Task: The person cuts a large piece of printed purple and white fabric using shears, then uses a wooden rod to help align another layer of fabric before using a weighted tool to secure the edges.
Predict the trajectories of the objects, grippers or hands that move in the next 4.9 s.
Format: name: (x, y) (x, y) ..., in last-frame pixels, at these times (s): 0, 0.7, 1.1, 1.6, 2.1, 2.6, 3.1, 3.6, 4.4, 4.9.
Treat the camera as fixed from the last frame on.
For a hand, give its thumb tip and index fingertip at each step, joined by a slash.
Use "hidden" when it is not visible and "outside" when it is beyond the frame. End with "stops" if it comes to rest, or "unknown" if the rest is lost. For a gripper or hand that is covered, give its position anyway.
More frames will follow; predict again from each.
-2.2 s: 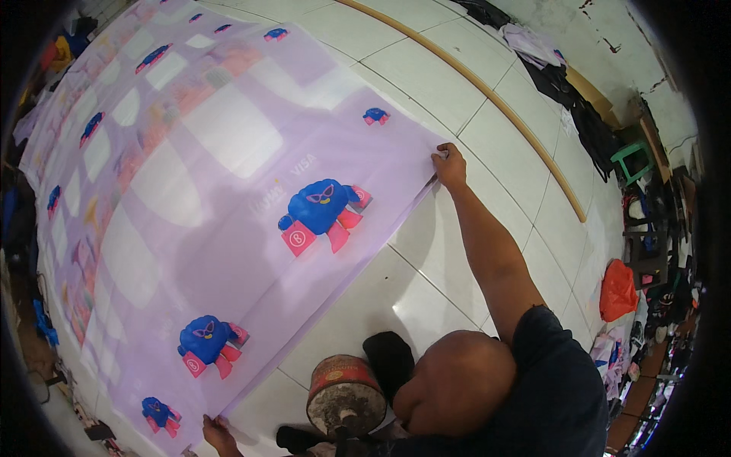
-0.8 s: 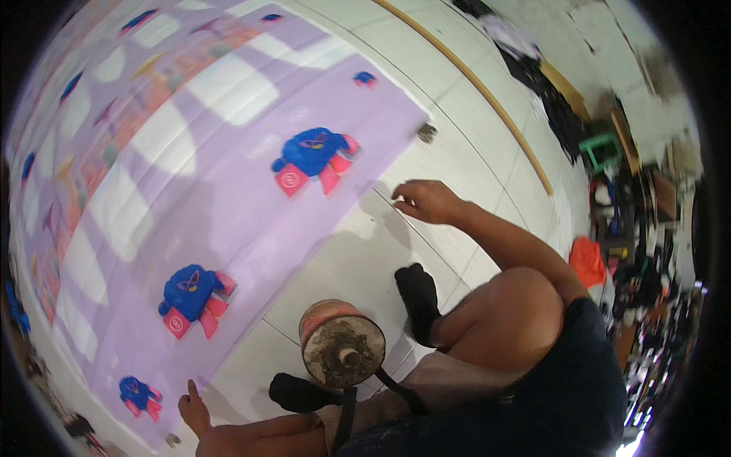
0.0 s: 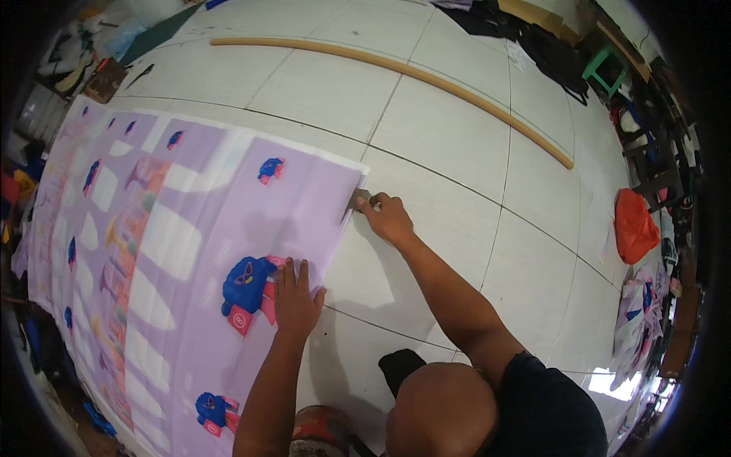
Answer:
large metal bulldog clip: (359, 199) (360, 198) (364, 200) (359, 198) (357, 199) (353, 200) (351, 201) (354, 202) (347, 219) (347, 219)
left hand: (318, 291)/(300, 265) (319, 286)/(305, 266) (317, 286)/(307, 268) (315, 285)/(307, 269) (316, 286)/(305, 269) (316, 286)/(306, 270) (316, 286)/(305, 270) (311, 295)/(301, 276) (244, 453)/(227, 449) (246, 449)/(227, 448)
right hand: (358, 201)/(376, 205) (369, 197)/(372, 216) (379, 201)/(376, 218) (373, 202)/(371, 217) (372, 201)/(369, 217) (366, 202)/(366, 222) (364, 201)/(366, 222) (367, 199)/(377, 213) (293, 336)/(284, 318) (287, 354)/(273, 340)

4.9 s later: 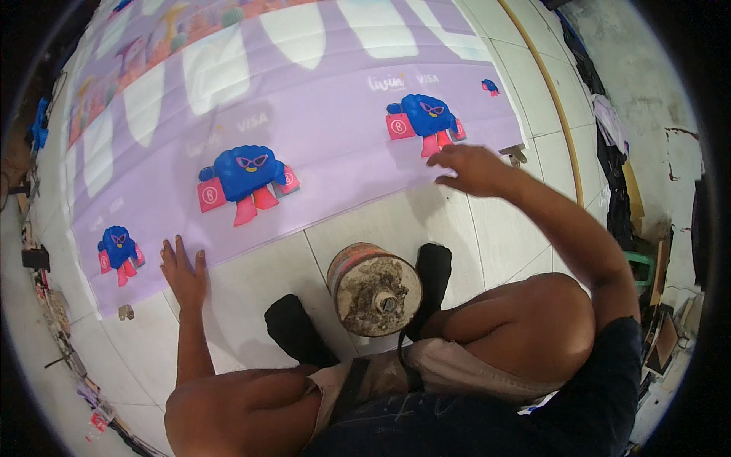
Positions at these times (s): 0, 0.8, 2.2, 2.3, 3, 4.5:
red cement-filled can weight: (373, 289) (374, 290) (344, 163) stops
left hand: (199, 253)/(178, 235) (202, 254)/(178, 236) (183, 245)/(165, 238) (175, 245)/(159, 239) (57, 226)/(51, 218) (106, 274)/(98, 281)
right hand: (442, 183)/(433, 163) (402, 297)/(378, 272) (363, 172)/(361, 135) (359, 167)/(357, 130) (218, 158)/(222, 138) (178, 237)/(167, 213)

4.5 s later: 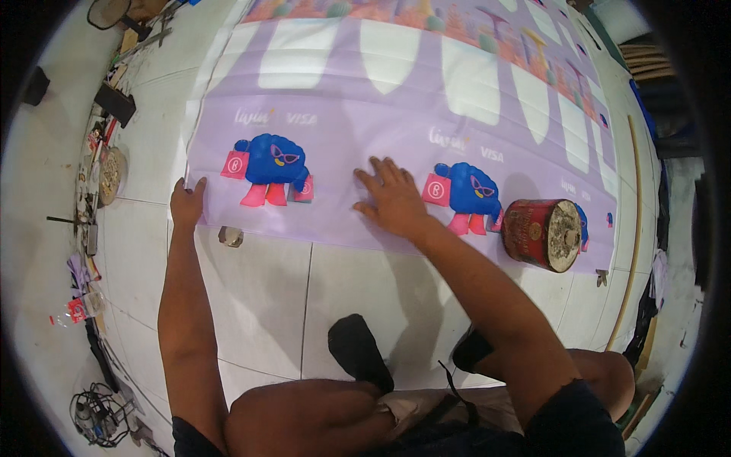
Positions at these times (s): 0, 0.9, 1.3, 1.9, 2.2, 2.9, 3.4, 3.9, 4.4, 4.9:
large metal bulldog clip: (231, 236) (231, 236) (231, 236) (231, 235) (226, 239) (213, 288) stops
left hand: (206, 180)/(185, 180) (180, 200)/(171, 196) (173, 206)/(162, 205) (224, 229)/(228, 240) (213, 248)/(207, 250) (200, 286)/(182, 288) (290, 187)/(262, 156) (238, 178)/(209, 162) (218, 178)/(193, 165) (190, 288)/(185, 295)
right hand: (362, 203)/(363, 172) (333, 216)/(331, 190) (335, 211)/(332, 187) (399, 182)/(400, 171) (387, 204)/(386, 193) (380, 248)/(366, 234) (376, 248)/(370, 233) stops

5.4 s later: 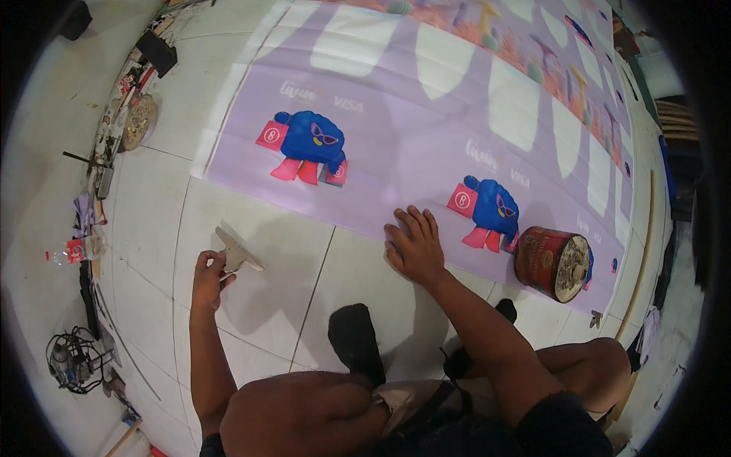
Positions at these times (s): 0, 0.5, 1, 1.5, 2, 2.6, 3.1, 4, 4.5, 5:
large metal bulldog clip: (235, 254) (293, 258) (340, 270) (285, 202) (249, 192) (241, 195) stops
left hand: (225, 254)/(222, 256) (282, 268)/(275, 257) (323, 275)/(324, 274) (278, 214)/(280, 217) (240, 201)/(247, 206) (245, 253)/(248, 248) (265, 368)/(264, 352) unknown
right hand: (392, 246)/(391, 229) (391, 248)/(390, 229) (392, 245)/(391, 228) (392, 245)/(391, 228) (396, 245)/(395, 228) (413, 258)/(408, 229) (535, 375)/(544, 357) outside/(490, 448) outside outside

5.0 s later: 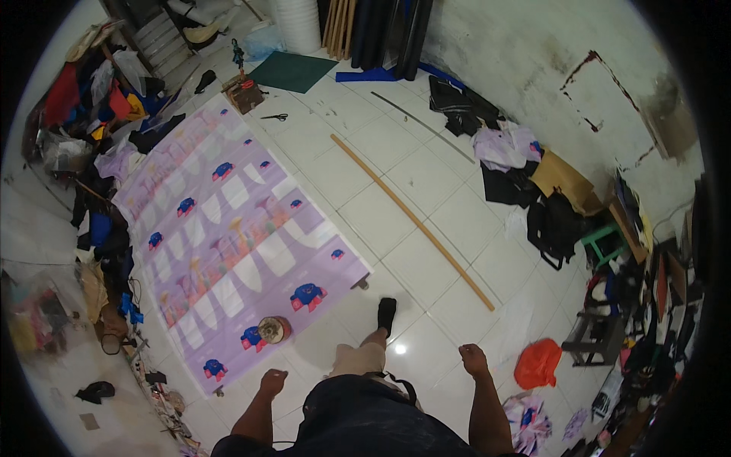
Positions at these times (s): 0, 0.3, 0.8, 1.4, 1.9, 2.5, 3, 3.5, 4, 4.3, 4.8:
left hand: (290, 372)/(285, 375) (321, 299)/(316, 297) (343, 234)/(337, 240) (306, 181)/(306, 192) (285, 121)/(289, 130) (358, 105)/(365, 110) (337, 196)/(339, 206) (317, 214)/(320, 226) (315, 209)/(317, 220) (312, 205)/(314, 216) (367, 200)/(377, 202)
right hand: (462, 350)/(465, 352) (476, 332)/(475, 339) (505, 242)/(508, 247) (348, 102)/(349, 103) (290, 86)/(287, 91) (303, 51)/(310, 54) (260, 142)/(258, 144) (265, 148)/(258, 151) (264, 147)/(256, 149) (268, 148)/(260, 151) (262, 145)/(257, 147)

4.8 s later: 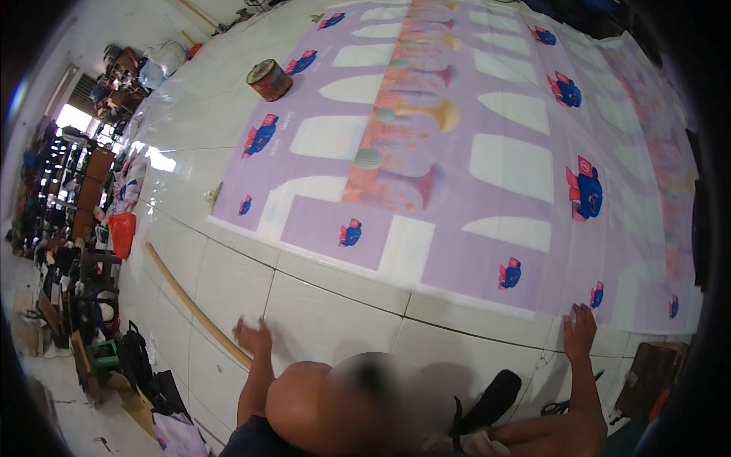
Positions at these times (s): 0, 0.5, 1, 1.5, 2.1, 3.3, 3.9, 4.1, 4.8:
long wooden rod: (200, 316) (208, 294) (389, 40) (430, 184) (480, 167) (464, 205) (568, 110) (498, 85) (462, 43)
left hand: (269, 318)/(247, 317) (253, 333)/(256, 342) (482, 178)/(475, 163) (340, 252)/(318, 236) (350, 258)/(329, 240) (342, 258)/(319, 242) (383, 207)/(364, 184) (401, 196)/(381, 173) (406, 200)/(386, 178)
right hand: (573, 321)/(581, 308) (588, 274)/(592, 262) (489, 206)/(503, 154) (540, 356)/(551, 334) (560, 336)/(572, 318) (560, 362)/(572, 341) (601, 276)/(611, 262) (574, 229)/(578, 206) (525, 123)/(526, 109)

